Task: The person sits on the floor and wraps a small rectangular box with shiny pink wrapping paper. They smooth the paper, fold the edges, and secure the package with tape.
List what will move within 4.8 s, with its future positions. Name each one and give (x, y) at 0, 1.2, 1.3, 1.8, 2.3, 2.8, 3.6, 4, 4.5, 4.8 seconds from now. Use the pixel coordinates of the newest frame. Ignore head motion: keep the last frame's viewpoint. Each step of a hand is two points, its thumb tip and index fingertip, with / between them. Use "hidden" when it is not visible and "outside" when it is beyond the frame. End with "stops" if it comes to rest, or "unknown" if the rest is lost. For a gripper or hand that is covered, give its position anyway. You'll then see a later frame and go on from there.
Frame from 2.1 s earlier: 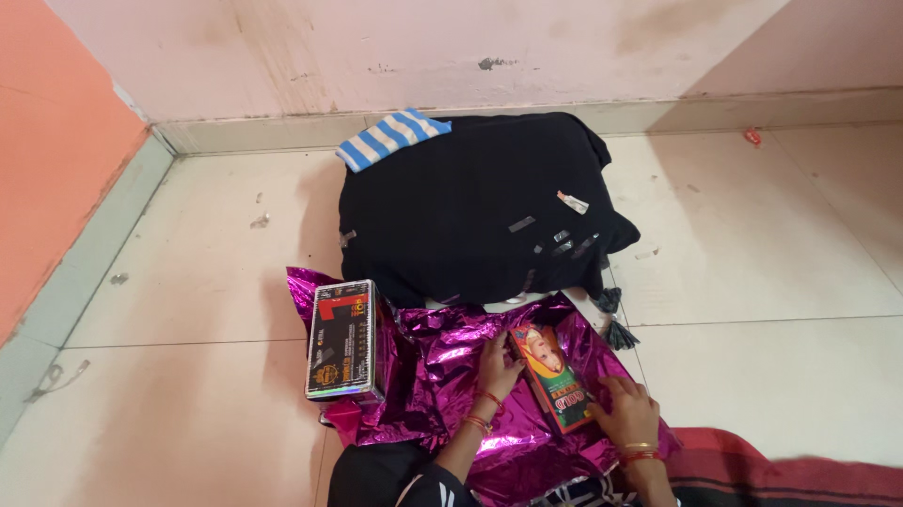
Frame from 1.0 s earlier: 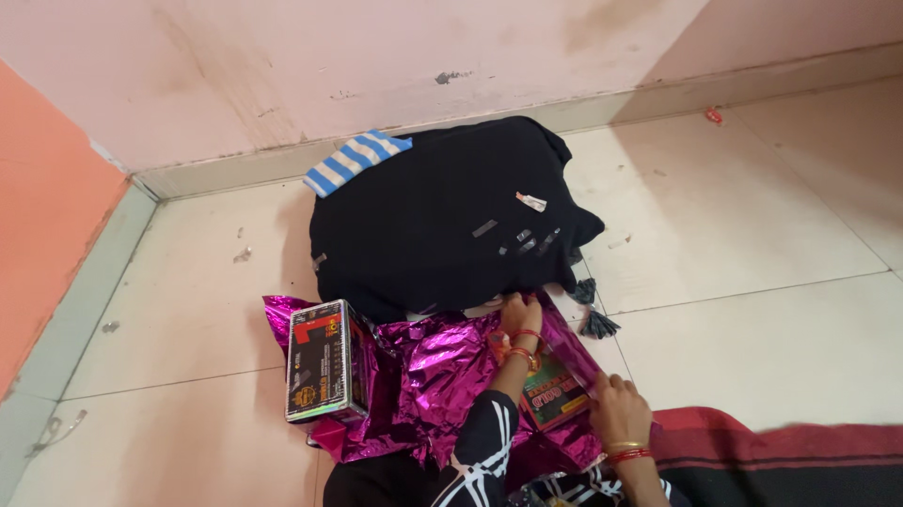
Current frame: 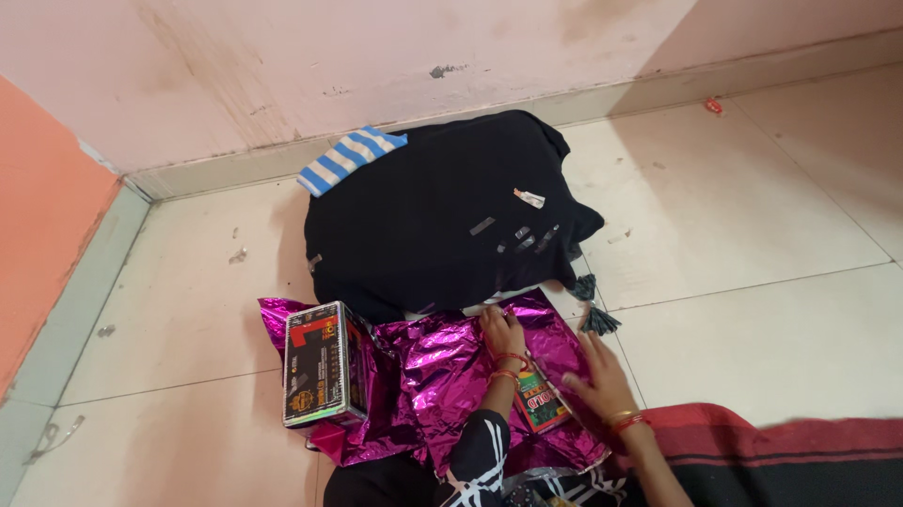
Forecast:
shiny pink wrapping paper sheet: (555, 373) (531, 408) (525, 410) (520, 418) (514, 414) (514, 417) stops
left hand: (510, 310)/(502, 310) (521, 380)/(528, 348) (520, 381)/(532, 350) (517, 372)/(525, 349) (515, 371)/(516, 340) (515, 372)/(516, 351) (512, 376)/(528, 361) (515, 374)/(527, 355) (518, 374)/(529, 361) (530, 375)/(529, 368)
right hand: (563, 374)/(578, 331) (536, 404)/(536, 374) (535, 403)/(539, 371) (537, 397)/(538, 370) (531, 369)/(542, 364) (530, 368)/(540, 367) (546, 363)/(549, 363) (546, 363)/(544, 363) (546, 373)/(554, 338) (534, 380)/(543, 341)

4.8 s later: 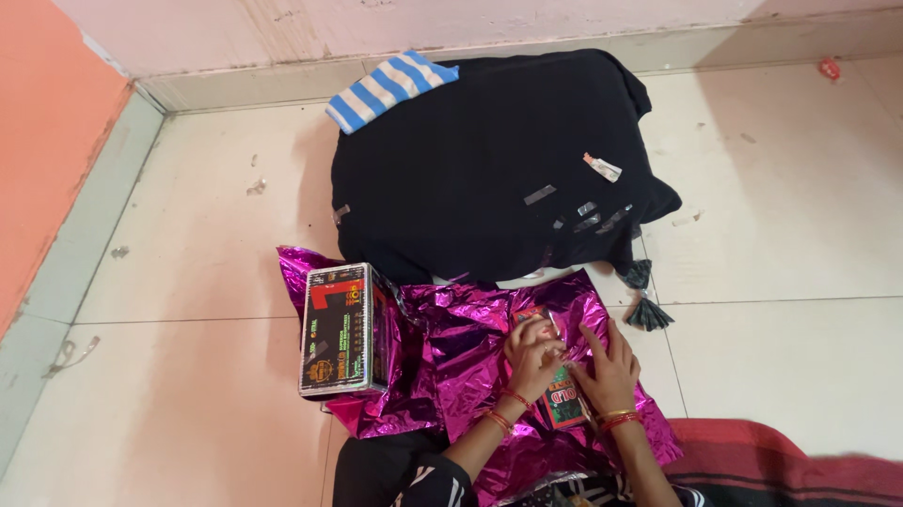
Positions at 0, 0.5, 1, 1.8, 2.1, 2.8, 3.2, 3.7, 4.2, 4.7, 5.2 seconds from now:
small red and green printed box: (557, 375) (552, 382) (549, 379) (549, 381) (549, 381) (549, 381) (549, 381) (547, 371) (548, 368) (547, 371) (537, 381)
shiny pink wrapping paper sheet: (539, 406) (537, 410) (540, 408) (566, 389) (570, 381) (567, 378) (569, 379) (568, 388) (581, 371) (577, 374) (573, 380)
left hand: (564, 359)/(564, 352) (553, 348)/(548, 350) (552, 345)/(546, 336) (554, 307)/(534, 285) (548, 291)/(532, 283) (548, 296)/(531, 286) (543, 296)/(527, 283) (546, 360)/(517, 337) (547, 356)/(519, 336) (561, 348)/(534, 331) (552, 336)/(528, 323)
right hand: (568, 366)/(585, 327) (553, 379)/(571, 334) (552, 390)/(589, 346) (548, 392)/(579, 353) (551, 400)/(582, 359) (552, 401)/(576, 361) (555, 401)/(577, 362) (571, 377)/(571, 349) (602, 346)/(608, 317) (574, 380)/(585, 338) (568, 382)/(595, 339)

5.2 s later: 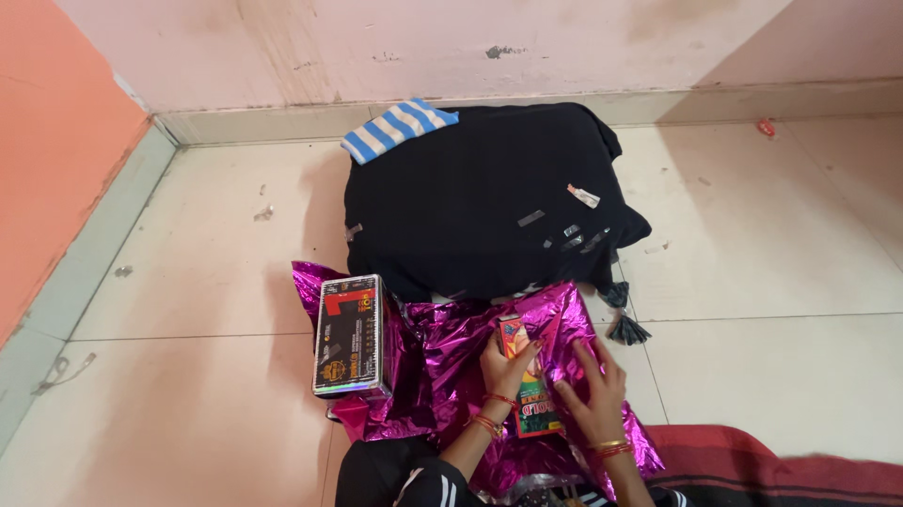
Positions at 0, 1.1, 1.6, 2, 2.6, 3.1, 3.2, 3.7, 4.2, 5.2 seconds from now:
small red and green printed box: (528, 377) (490, 359) (481, 356) (498, 363) (500, 371) (522, 357) (534, 357) (569, 373) (594, 359) (538, 376)
shiny pink wrapping paper sheet: (559, 380) (532, 346) (528, 353) (545, 356) (544, 374) (559, 366) (570, 363) (611, 366) (622, 359) (556, 397)
left hand: (540, 341)/(518, 332) (474, 319)/(462, 316) (463, 316)/(454, 314) (497, 332)/(482, 324) (515, 347)/(504, 336) (501, 329)/(495, 311) (482, 319)/(474, 300) (497, 320)/(493, 308) (495, 329)/(496, 322) (471, 370)/(459, 388)
right hand: (554, 383)/(577, 343) (588, 394)/(599, 350) (620, 441)/(614, 376) (620, 351)/(630, 300) (585, 361)/(577, 334) (600, 361)/(600, 334) (618, 362)/(618, 336) (682, 379)/(680, 355) (710, 366)/(702, 347) (592, 346)/(583, 343)

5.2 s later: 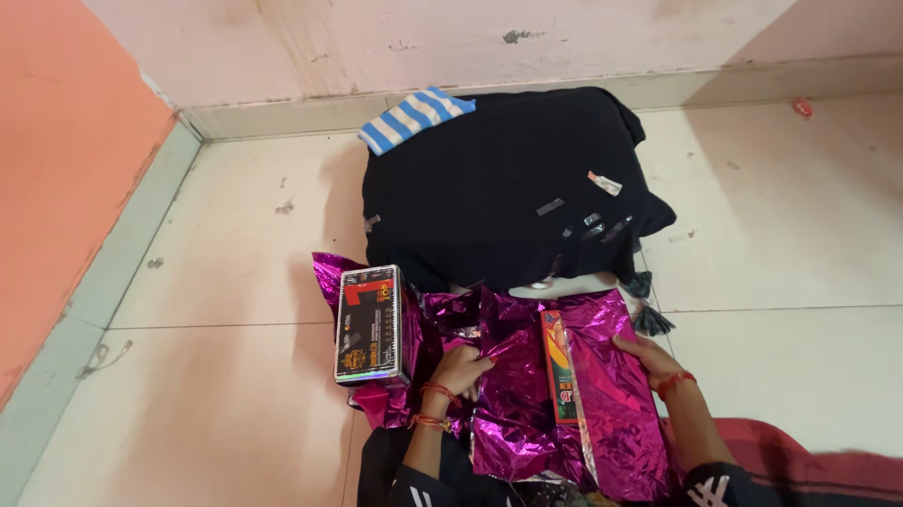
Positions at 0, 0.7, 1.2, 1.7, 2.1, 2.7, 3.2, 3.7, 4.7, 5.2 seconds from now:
shiny pink wrapping paper sheet: (578, 387) (581, 384) (580, 384) (570, 383) (545, 387) (538, 377) (537, 378) (539, 381) (556, 389) (547, 391)
left hand: (491, 360)/(479, 377) (496, 345)/(481, 367) (512, 368)/(491, 335) (501, 355)/(469, 330) (499, 337)/(517, 315) (517, 318)/(504, 291) (520, 327)/(537, 291) (521, 330)/(535, 299) (550, 328)/(537, 294) (568, 404)/(560, 330)
right hand: (616, 336)/(606, 332) (606, 346)/(634, 331) (595, 403)/(635, 349) (577, 378)/(582, 329) (569, 360)/(546, 305) (564, 355)/(546, 296) (564, 358)/(545, 299) (565, 365)/(548, 303) (566, 441)/(581, 372) (609, 396)/(603, 388)

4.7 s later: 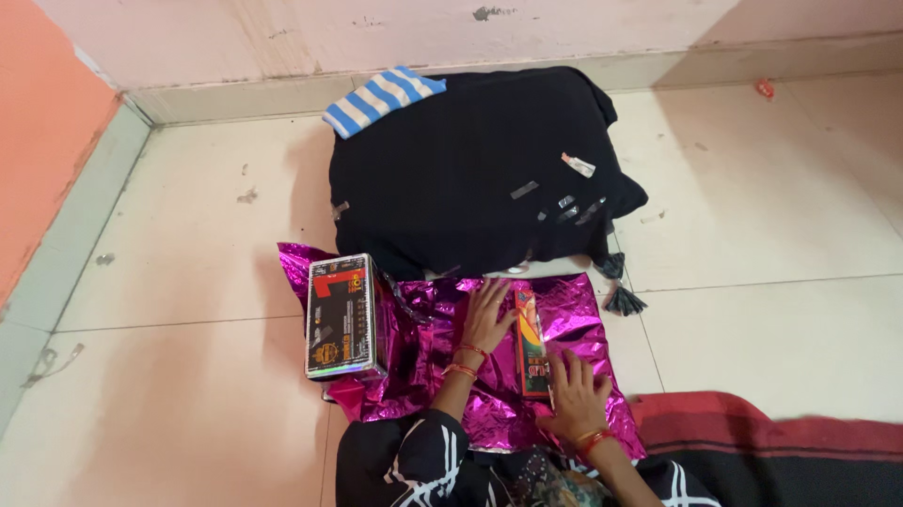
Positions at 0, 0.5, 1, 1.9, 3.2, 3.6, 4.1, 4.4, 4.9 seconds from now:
small red and green printed box: (532, 342) (534, 348) (563, 338) (561, 340) (559, 331) (557, 338) stops
shiny pink wrapping paper sheet: (529, 369) (520, 371) (542, 373) (546, 368) (542, 366) (543, 369) (548, 370) (550, 368) (558, 367)
left hand: (523, 309)/(508, 276) (542, 383)/(532, 310) (543, 374)/(527, 317) (528, 369)/(511, 327) (496, 368)/(486, 351) (480, 344)/(462, 339) (450, 339)/(425, 309) (446, 333)/(434, 332) (453, 337)/(421, 313)
right hand: (540, 419)/(553, 351) (580, 373)/(574, 365) (648, 355)/(644, 339) (618, 337)/(628, 316) (517, 363)/(571, 310) (516, 369)/(571, 321) (518, 370)/(570, 323) (519, 370)/(569, 322) (596, 346)/(629, 319)

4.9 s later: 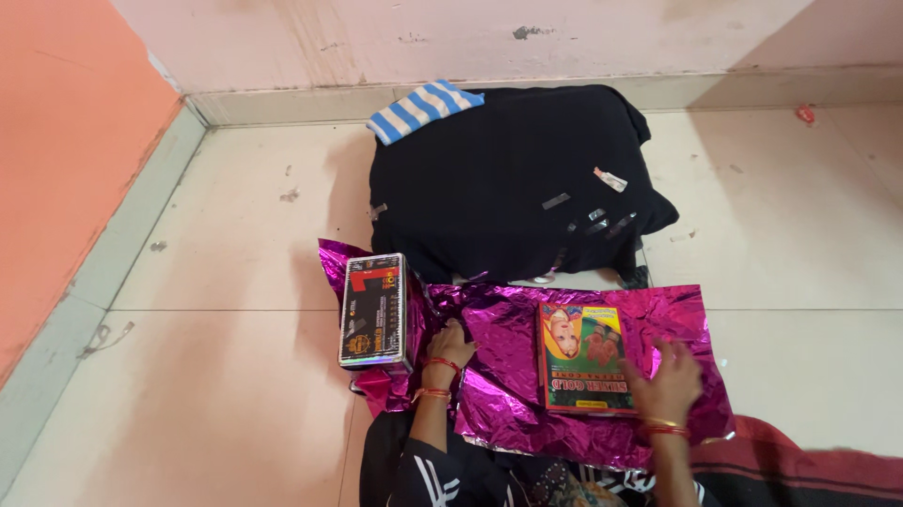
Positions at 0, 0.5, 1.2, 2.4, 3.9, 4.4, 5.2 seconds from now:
small red and green printed box: (584, 358) (584, 358) (565, 360) (553, 355) (556, 355) (556, 351) (554, 344)
shiny pink wrapping paper sheet: (581, 383) (583, 387) (556, 383) stops
left hand: (478, 344)/(448, 319) (546, 368)/(528, 330) (546, 390)/(543, 333) (562, 360)/(550, 345) (564, 362)/(557, 361) (571, 366)/(569, 357) (584, 380)/(579, 355)
right hand: (621, 364)/(657, 340) (695, 398)/(727, 394) (585, 407)/(593, 354) (571, 415)/(562, 382) (579, 342)/(584, 343) (581, 347)/(579, 347) (595, 342)/(581, 334)

